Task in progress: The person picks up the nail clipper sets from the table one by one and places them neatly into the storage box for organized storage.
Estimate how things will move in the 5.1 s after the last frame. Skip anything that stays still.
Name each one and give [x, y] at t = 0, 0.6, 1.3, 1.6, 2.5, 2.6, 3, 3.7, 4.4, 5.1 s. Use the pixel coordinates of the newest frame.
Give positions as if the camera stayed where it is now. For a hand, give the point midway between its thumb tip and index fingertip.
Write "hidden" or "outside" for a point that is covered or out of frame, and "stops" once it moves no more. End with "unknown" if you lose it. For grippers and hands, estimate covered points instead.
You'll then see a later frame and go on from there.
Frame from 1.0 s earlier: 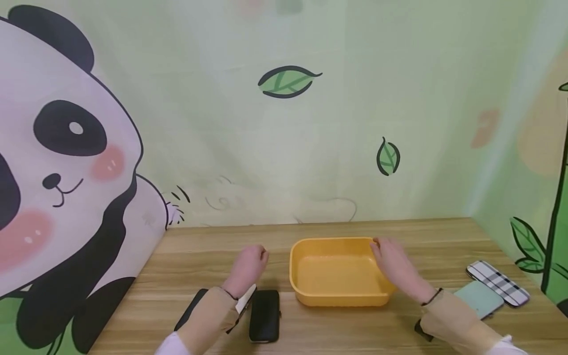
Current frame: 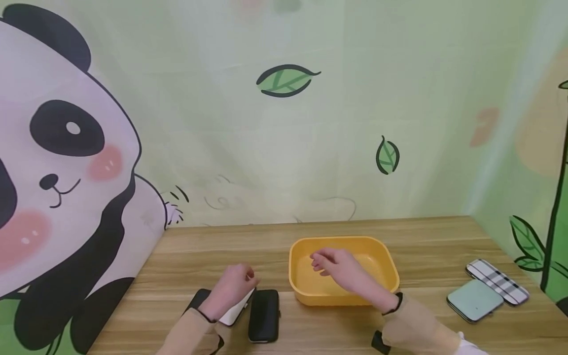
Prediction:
left hand: [255, 272] [252, 281] [251, 288] [251, 291] [252, 296] stops
right hand: [307, 251] [291, 264] [280, 276] [275, 284] [275, 303] [275, 303] [276, 307] [275, 307] stops

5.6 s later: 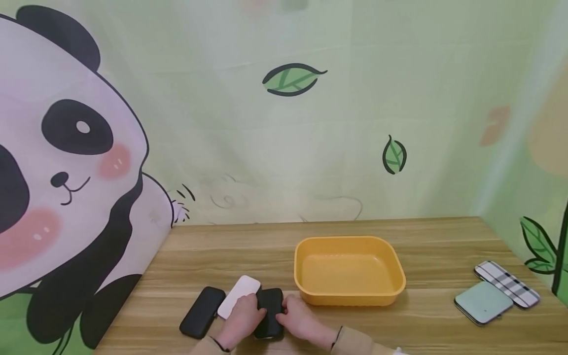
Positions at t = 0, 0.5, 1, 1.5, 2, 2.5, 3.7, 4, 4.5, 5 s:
black nail clipper case: [269, 314] [267, 312] [267, 312] [265, 311] [260, 308] [256, 303] [258, 289] [261, 288] [264, 285] [268, 281]
left hand: [260, 297] [259, 297] [260, 296] [259, 294] [254, 289] [250, 284] [252, 272] [254, 271] [257, 268] [260, 265]
right hand: [276, 301] [275, 300] [274, 302] [273, 300] [267, 298] [263, 293] [265, 281] [266, 277] [270, 274] [273, 270]

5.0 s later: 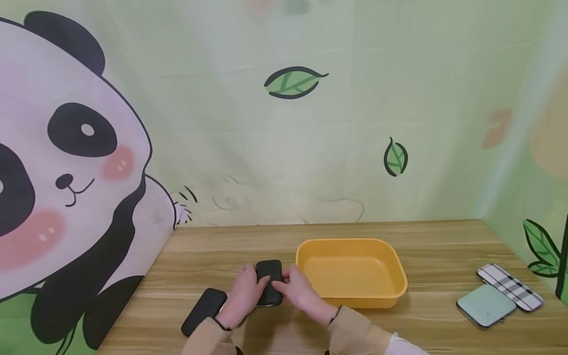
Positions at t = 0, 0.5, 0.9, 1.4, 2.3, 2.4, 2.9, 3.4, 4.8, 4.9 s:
black nail clipper case: [269, 283] [272, 281] [276, 278] [278, 274] [287, 274] [287, 274] [293, 271] [301, 269] [322, 263] [322, 264]
left hand: [262, 267] [264, 264] [268, 263] [270, 260] [276, 259] [277, 259] [276, 256] [278, 257] [289, 258] [289, 258]
right hand: [274, 272] [277, 270] [282, 266] [282, 263] [289, 263] [290, 264] [296, 262] [304, 258] [323, 255] [324, 255]

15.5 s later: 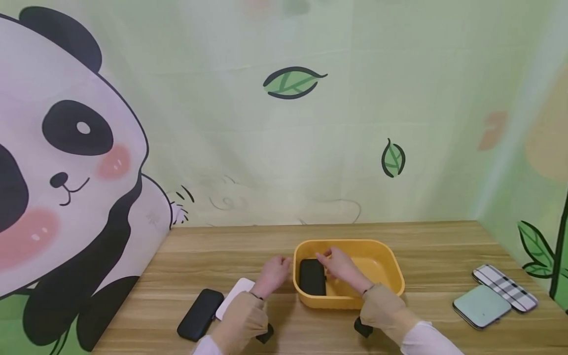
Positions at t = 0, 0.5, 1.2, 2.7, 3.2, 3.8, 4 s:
left hand: [286, 256] [279, 256] [273, 257] [262, 260] [258, 260] [249, 262] [247, 261]
right hand: [314, 250] [310, 247] [304, 245] [286, 248] [278, 251] [267, 260] [265, 266]

